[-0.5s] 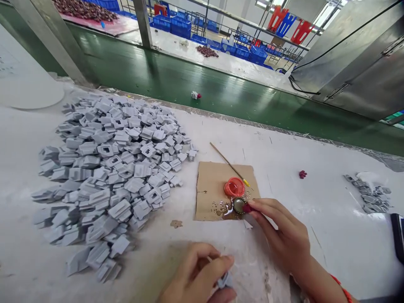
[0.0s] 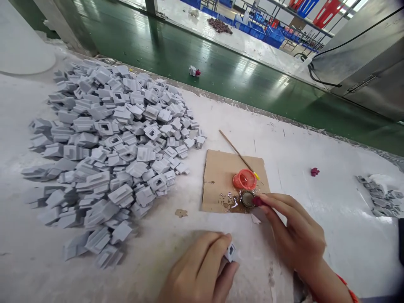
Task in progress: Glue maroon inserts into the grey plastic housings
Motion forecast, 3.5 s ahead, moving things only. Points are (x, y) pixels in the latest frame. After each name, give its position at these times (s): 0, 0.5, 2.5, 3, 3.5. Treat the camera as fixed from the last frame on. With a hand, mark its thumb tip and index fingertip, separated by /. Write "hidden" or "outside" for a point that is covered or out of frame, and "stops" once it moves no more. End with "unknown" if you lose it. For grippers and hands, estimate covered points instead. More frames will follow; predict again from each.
maroon plastic insert: (257, 201) (240, 252) (238, 81) stops
grey plastic housing: (230, 251) (227, 252) (236, 77) stops
grey plastic housing: hidden hidden (177, 177) (208, 222) (235, 262)
left hand: (231, 263)/(230, 241) (229, 261)/(229, 243) (159, 181)/(177, 172) unknown
right hand: (268, 209)/(263, 200) (249, 262)/(244, 255) unknown

